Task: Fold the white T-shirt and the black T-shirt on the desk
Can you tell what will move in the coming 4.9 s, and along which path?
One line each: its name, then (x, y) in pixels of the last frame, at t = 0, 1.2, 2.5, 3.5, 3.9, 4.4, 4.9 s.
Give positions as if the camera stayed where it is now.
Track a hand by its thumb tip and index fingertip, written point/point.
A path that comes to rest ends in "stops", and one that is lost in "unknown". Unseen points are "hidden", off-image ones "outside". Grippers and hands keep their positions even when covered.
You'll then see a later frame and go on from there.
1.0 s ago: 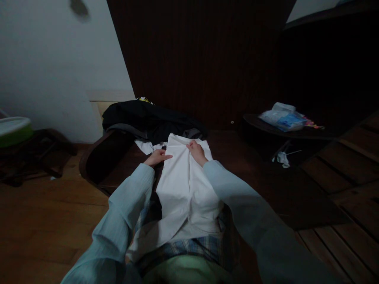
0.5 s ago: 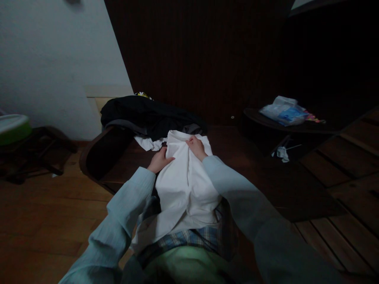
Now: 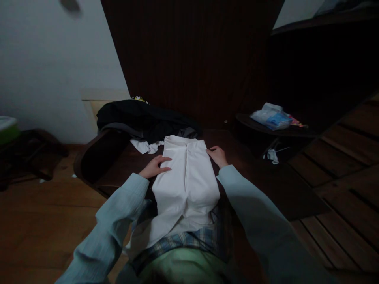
white T-shirt: (185, 183) (191, 159) (191, 161) (191, 158) (191, 159) (193, 155) (193, 156)
left hand: (171, 170)/(171, 160) (179, 121)/(184, 109) (186, 147)/(183, 143) (186, 161)/(182, 151) (183, 163)/(183, 152) (172, 192)/(173, 180) (161, 192)/(170, 179)
right hand: (207, 151)/(209, 151) (194, 117)/(198, 106) (194, 145)/(196, 139) (202, 164)/(199, 156) (201, 165)/(198, 159) (196, 190)/(189, 189) (195, 182)/(189, 182)

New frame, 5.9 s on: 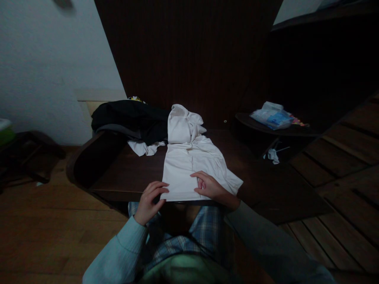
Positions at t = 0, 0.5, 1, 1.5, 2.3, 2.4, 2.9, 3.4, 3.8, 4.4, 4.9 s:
white T-shirt: (193, 159) (193, 158) (190, 158) (189, 160) (188, 160) (188, 160) (188, 164) (188, 165) (193, 163) (196, 162) (195, 158)
left hand: (164, 196)/(169, 193) (169, 201)/(169, 196) (166, 199)/(174, 193) (190, 202)/(202, 195) (186, 201)/(199, 192) (186, 202)/(198, 194) (190, 217)/(202, 211) (190, 219)/(202, 213) (190, 225)/(197, 205) (200, 170)/(201, 160) (197, 155)/(196, 147)
right hand: (196, 190)/(189, 179) (194, 192)/(191, 184) (203, 183)/(200, 171) (187, 155)/(189, 155) (191, 150)/(191, 150) (191, 151)/(191, 152) (190, 146)/(187, 144) (188, 149)/(185, 145) (211, 141)/(210, 142) (216, 158)/(217, 157) (216, 153)/(219, 149)

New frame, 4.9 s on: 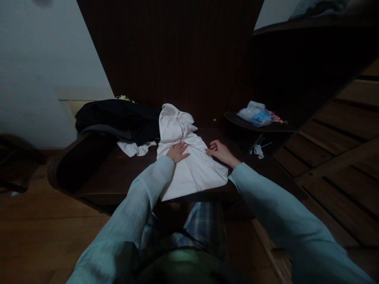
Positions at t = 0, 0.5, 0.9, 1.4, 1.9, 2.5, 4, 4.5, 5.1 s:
left hand: (189, 154)/(187, 146) (189, 159)/(186, 157) (190, 168)/(187, 158) (189, 168)/(190, 162) (189, 167)/(190, 163) (192, 168)/(198, 163) (192, 176)/(194, 175) (191, 169)/(195, 162) (195, 152)/(195, 148)
right hand: (206, 151)/(209, 147) (222, 184)/(220, 172) (232, 167)/(231, 169) (193, 195)/(192, 191) (202, 198)/(196, 199) (223, 199)/(219, 186) (206, 197)/(194, 192) (203, 201)/(192, 195) (207, 203)/(192, 192)

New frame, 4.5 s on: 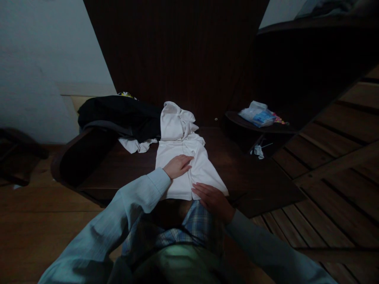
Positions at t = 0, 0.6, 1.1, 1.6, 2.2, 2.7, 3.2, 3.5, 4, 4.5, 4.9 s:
left hand: (191, 167)/(195, 160) (195, 150)/(195, 147) (193, 147)/(194, 141) (188, 150)/(192, 142) (183, 145)/(188, 141) (182, 145)/(187, 141) (183, 148)/(186, 140) (194, 183)/(195, 171) (189, 188)/(193, 175) (186, 189)/(191, 179) (186, 190)/(191, 179)
right hand: (202, 198)/(191, 192) (206, 201)/(192, 189) (205, 202)/(191, 189) (208, 198)/(192, 184) (200, 200)/(192, 196) (200, 202)/(196, 204) (196, 206)/(194, 203) (205, 199)/(200, 188) (210, 201)/(207, 183) (204, 154)/(205, 155) (208, 151)/(207, 152)

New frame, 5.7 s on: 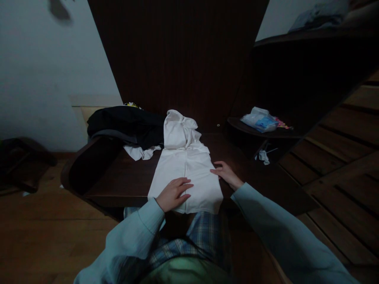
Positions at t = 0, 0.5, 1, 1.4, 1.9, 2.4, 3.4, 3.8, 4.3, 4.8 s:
left hand: (190, 196)/(193, 187) (189, 194)/(192, 188) (189, 194)/(191, 188) (189, 194)/(191, 188) (191, 193)/(190, 189) (217, 189)/(221, 189) unknown
right hand: (211, 170)/(213, 164) (209, 176)/(212, 168) (210, 173)/(212, 165) (207, 160)/(210, 155) (206, 154)/(208, 152) (203, 152)/(205, 149) (202, 155)/(200, 148) (204, 164)/(207, 157) (210, 159)/(212, 162) (208, 166)/(211, 158)

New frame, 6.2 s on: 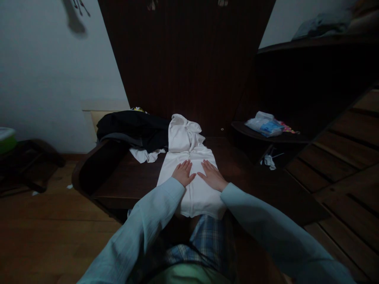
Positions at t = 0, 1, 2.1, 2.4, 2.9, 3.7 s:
left hand: (194, 175)/(191, 165) (194, 175)/(195, 167) (193, 174)/(194, 166) (193, 174)/(194, 166) (194, 175)/(195, 167) (201, 194)/(199, 181)
right hand: (197, 173)/(199, 164) (214, 167)/(217, 170) (216, 188)/(221, 189) (221, 200)/(231, 201) (227, 214)/(229, 214) (191, 167)/(190, 161)

